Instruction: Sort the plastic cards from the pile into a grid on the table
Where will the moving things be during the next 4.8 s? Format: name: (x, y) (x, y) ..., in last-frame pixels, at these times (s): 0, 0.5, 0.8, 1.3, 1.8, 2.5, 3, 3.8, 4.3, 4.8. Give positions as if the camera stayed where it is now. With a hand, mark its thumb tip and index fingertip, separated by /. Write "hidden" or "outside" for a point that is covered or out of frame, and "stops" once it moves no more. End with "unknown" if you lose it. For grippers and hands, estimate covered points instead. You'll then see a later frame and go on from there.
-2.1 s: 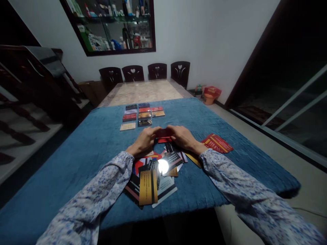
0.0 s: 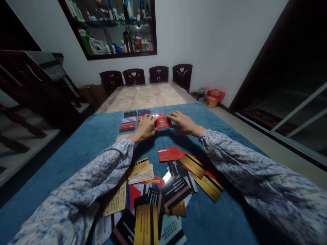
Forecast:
red card with gold emblem: (162, 122) (160, 114) stops
left hand: (156, 129)/(158, 121) (155, 121)/(156, 116) (155, 119)/(156, 116) (153, 119)/(154, 118) (154, 121)/(153, 120) (154, 121)/(156, 119) (153, 118)/(156, 119) (160, 122)/(162, 124) (167, 130)/(171, 132) (178, 145)/(182, 146)
right hand: (171, 125)/(165, 119) (168, 117)/(164, 115) (166, 117)/(163, 115) (165, 117)/(162, 116) (165, 118)/(162, 116) (165, 118)/(162, 117) (165, 118)/(162, 115) (176, 119)/(174, 121) (184, 126)/(183, 129) (192, 139)/(191, 142)

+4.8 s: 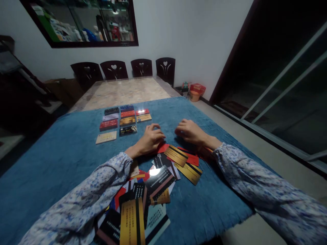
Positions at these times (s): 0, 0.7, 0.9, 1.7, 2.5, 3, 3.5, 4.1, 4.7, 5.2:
gold card with black stripe: (176, 155) (176, 155) (176, 155) (176, 151) (176, 146) (174, 141) (176, 138) (176, 136) (179, 131) (177, 133)
left hand: (163, 140)/(167, 140) (169, 155)/(176, 152) (171, 157)/(177, 154) (170, 153)/(173, 148) (170, 148)/(172, 145) (166, 144)/(171, 143) (166, 139)/(173, 138) (163, 137)/(169, 136) (166, 137)/(170, 136) (166, 135)/(171, 130)
right hand: (176, 133)/(176, 135) (178, 147)/(176, 147) (178, 148)/(175, 147) (178, 156)/(176, 150) (178, 148)/(177, 148) (179, 143)/(178, 144) (183, 140)/(180, 141) (184, 139)/(182, 140) (184, 130)/(181, 127) (180, 132)/(177, 130)

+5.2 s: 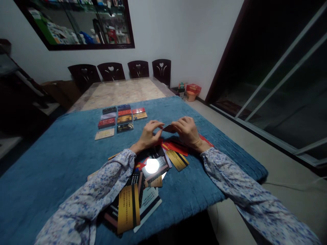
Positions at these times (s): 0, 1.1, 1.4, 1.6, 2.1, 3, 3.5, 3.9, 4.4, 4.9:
gold card with black stripe: (170, 128) (166, 132) (166, 131) (166, 130) (166, 128) (157, 127) (146, 126) (137, 123) (130, 121) (125, 119)
left hand: (160, 130)/(164, 126) (156, 135)/(162, 130) (157, 135)/(161, 130) (158, 134)/(161, 129) (158, 134)/(162, 123) (150, 133)/(153, 123) (139, 133)/(141, 123) (131, 130)/(133, 121) (125, 128)/(126, 121) (121, 125)/(122, 120)
right hand: (172, 127)/(170, 126) (174, 131)/(170, 128) (174, 133)/(169, 127) (174, 133)/(169, 126) (173, 132)/(171, 123) (165, 131)/(162, 121) (153, 129)/(150, 121) (144, 126)/(142, 119) (138, 124)/(134, 117) (133, 121)/(132, 119)

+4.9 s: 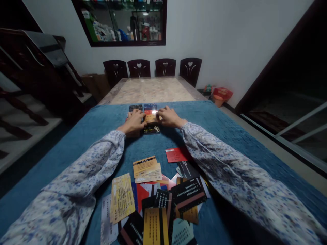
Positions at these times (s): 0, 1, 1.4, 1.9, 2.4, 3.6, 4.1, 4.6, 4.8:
left hand: (145, 124)/(147, 118) (145, 124)/(146, 122) (145, 125)/(145, 123) (145, 125)/(146, 123) (143, 126)/(146, 123) (157, 138)/(162, 131) (163, 149)/(168, 141) (172, 160)/(170, 152) (172, 161)/(169, 154)
right hand: (158, 122)/(157, 119) (159, 123)/(156, 120) (158, 123)/(156, 121) (158, 123)/(156, 120) (158, 123)/(155, 118) (171, 129)/(170, 130) (176, 139)/(176, 141) (180, 156)/(178, 150) (180, 158)/(178, 151)

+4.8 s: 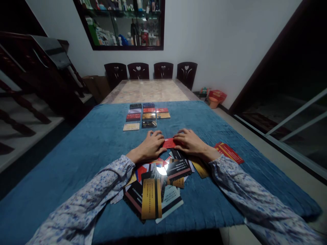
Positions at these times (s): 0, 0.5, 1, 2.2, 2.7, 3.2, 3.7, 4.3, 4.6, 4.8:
red card with gold emblem: (169, 143) (170, 143) (170, 143) (171, 142) (169, 143) (169, 137) stops
left hand: (167, 149)/(165, 144) (165, 148)/(164, 147) (164, 147)/(162, 149) (163, 142)/(167, 142) (160, 140)/(164, 140) (161, 139)/(165, 136) (162, 138)/(165, 139) (158, 137)/(163, 137) (157, 139)/(163, 135) (158, 140)/(163, 133)
right hand: (174, 147)/(172, 142) (174, 147)/(172, 145) (175, 145)/(173, 146) (176, 141)/(175, 142) (176, 139)/(173, 138) (173, 134)/(171, 134) (168, 139)/(166, 137) (175, 137)/(170, 134) (176, 138)/(170, 133) (175, 138)/(169, 132)

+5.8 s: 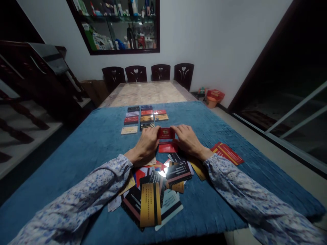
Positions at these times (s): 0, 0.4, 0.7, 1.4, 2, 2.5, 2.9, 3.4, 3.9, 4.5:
red card with gold emblem: (166, 133) (165, 128) (164, 124) (162, 115) (161, 111) stops
left hand: (158, 138)/(161, 131) (157, 134)/(160, 124) (157, 130)/(160, 121) (156, 118)/(158, 115) (157, 115)/(157, 113) (156, 115)/(156, 115) (156, 116)/(156, 116) (156, 116)/(156, 116) (155, 114)/(157, 114) (152, 120)/(154, 121)
right hand: (174, 137)/(169, 128) (175, 132)/(170, 123) (173, 129)/(168, 120) (170, 117)/(166, 113) (168, 114)/(164, 111) (167, 114)/(163, 112) (167, 114)/(163, 113) (167, 114)/(163, 113) (167, 114)/(163, 110) (164, 114)/(163, 114)

